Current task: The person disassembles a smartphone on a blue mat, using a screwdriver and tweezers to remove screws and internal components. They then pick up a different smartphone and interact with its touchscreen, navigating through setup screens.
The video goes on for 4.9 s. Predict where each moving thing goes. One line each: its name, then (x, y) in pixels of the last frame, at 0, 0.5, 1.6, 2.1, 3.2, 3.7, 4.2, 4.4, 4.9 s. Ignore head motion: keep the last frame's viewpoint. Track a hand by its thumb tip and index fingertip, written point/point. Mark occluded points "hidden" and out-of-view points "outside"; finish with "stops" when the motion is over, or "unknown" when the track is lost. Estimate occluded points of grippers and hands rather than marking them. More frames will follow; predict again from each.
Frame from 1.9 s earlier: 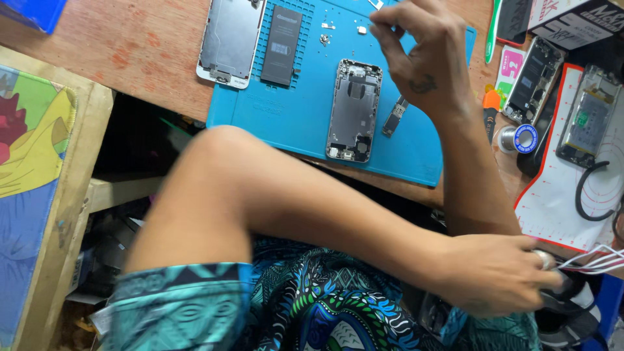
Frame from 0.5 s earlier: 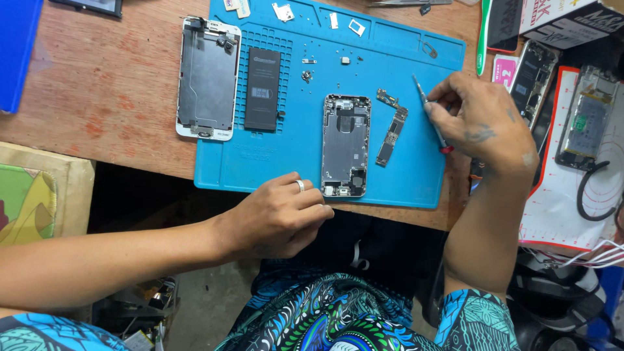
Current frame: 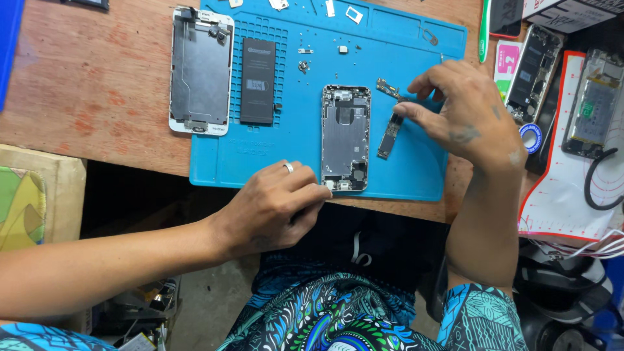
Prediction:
silver precision screwdriver with red cap: (443, 59) (443, 59) (443, 59) (443, 59) (443, 59) (443, 59) (443, 59) (443, 59) (450, 104)
left hand: (315, 206)/(321, 198) (315, 199)/(321, 190) (320, 201)/(330, 185) (317, 200)/(325, 188) (329, 193)/(336, 174) (337, 188)/(335, 173) (334, 192)/(334, 170) (330, 190)/(330, 173) (326, 189)/(325, 169)
right hand: (399, 111)/(418, 95) (393, 106)/(413, 101) (394, 136)/(425, 106) (388, 136)/(416, 115) unknown

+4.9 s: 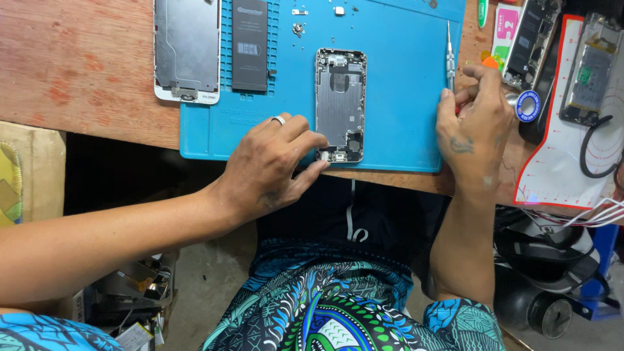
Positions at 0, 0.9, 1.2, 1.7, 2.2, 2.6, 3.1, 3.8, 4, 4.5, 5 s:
open phone rear housing: (340, 106) (339, 106) (340, 105) (340, 105) (341, 106) (341, 105) (341, 105) (341, 106) (341, 105) (341, 105) (336, 118)
silver precision screwdriver with red cap: (450, 68) (457, 140) (433, 129) (436, 112) (386, 131) (373, 134) (370, 134) (359, 137) (360, 137) (370, 134) (372, 145)
left hand: (322, 166)/(321, 145) (320, 166)/(318, 146) (321, 170)/(320, 147) (324, 170)/(320, 150) (325, 169)/(322, 150) (327, 169)/(326, 149) (328, 168)/(326, 148) (327, 166)/(324, 147) (326, 165)/(324, 148) (326, 165)/(324, 148) (329, 181)/(325, 160)
right hand: (448, 97)/(465, 73) (450, 143)/(454, 133) (426, 134)/(431, 128) (422, 132)/(475, 109) (387, 145)/(463, 125) (381, 144)/(443, 127) (370, 146)/(423, 125) (394, 146)/(415, 115) (391, 145)/(420, 117) (380, 147)/(433, 112) (384, 152)/(442, 128)

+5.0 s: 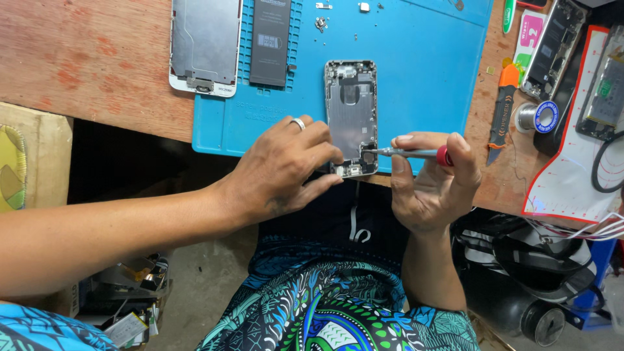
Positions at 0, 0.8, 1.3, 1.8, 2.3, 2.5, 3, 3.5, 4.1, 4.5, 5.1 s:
silver precision screwdriver with red cap: (409, 153) (412, 154) (446, 62) (409, 78) (401, 84) (405, 83) (426, 63) (385, 31) (386, 20) (383, 30) (423, 24)
left hand: (337, 180)/(335, 159) (331, 184)/(325, 163) (331, 191)/(327, 166) stops
right hand: (395, 154)/(459, 134) (395, 159)/(469, 137) (431, 66)/(499, 48) (404, 85)/(420, 69) (403, 92)/(365, 58) (410, 90)/(365, 54) (429, 71)/(400, 43) (367, 39)/(365, 26) (370, 25)/(371, 22) (363, 35)/(370, 28) (402, 31)/(405, 10)

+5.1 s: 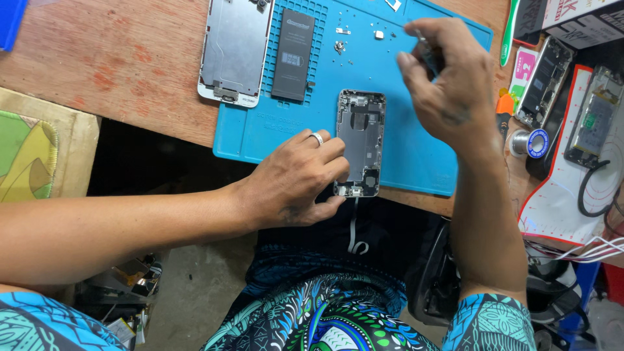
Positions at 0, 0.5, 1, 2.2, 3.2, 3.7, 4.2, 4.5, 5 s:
silver precision screwdriver with red cap: (427, 54) (448, 163) (416, 181) (396, 174) (394, 170) (413, 175) (395, 171) (424, 176) (437, 107)
right hand: (407, 58)/(411, 40) (445, 169)/(456, 150) (412, 189)/(416, 180) (399, 182)/(411, 179) (400, 178)/(410, 177) (401, 187)/(409, 166) (415, 185)/(399, 171) (421, 189)/(409, 170) (434, 114)/(436, 98)

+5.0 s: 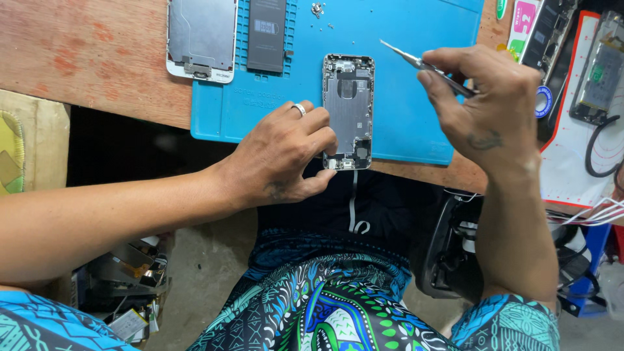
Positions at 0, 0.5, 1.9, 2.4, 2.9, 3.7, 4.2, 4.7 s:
silver precision screwdriver with red cap: (431, 70) (400, 80) (418, 125) (391, 135) (405, 131) (399, 176) (396, 166) (396, 166)
right hand: (428, 78)/(429, 61) (397, 84)/(400, 70) (399, 130)/(394, 114) (366, 146)/(375, 137) (380, 142)/(384, 126) (398, 183)/(405, 170) (388, 174)/(395, 162) (389, 174)/(394, 163)

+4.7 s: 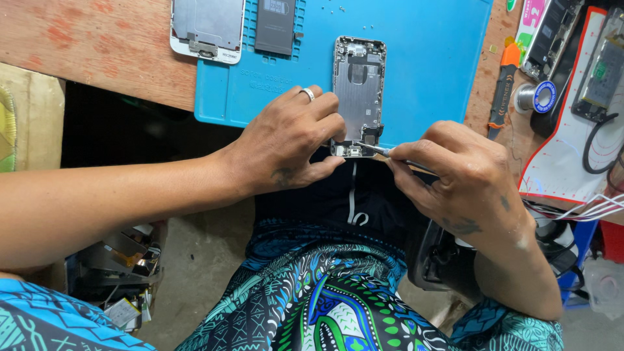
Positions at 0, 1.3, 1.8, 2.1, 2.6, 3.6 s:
silver precision screwdriver with red cap: (400, 157) (387, 149) (383, 148) (381, 148) (408, 147) (394, 149)
right hand: (392, 165)/(398, 154) (378, 166)/(390, 144) (385, 171)/(379, 148) (395, 165)/(388, 157) (421, 165)/(410, 148) (403, 166)/(395, 152)

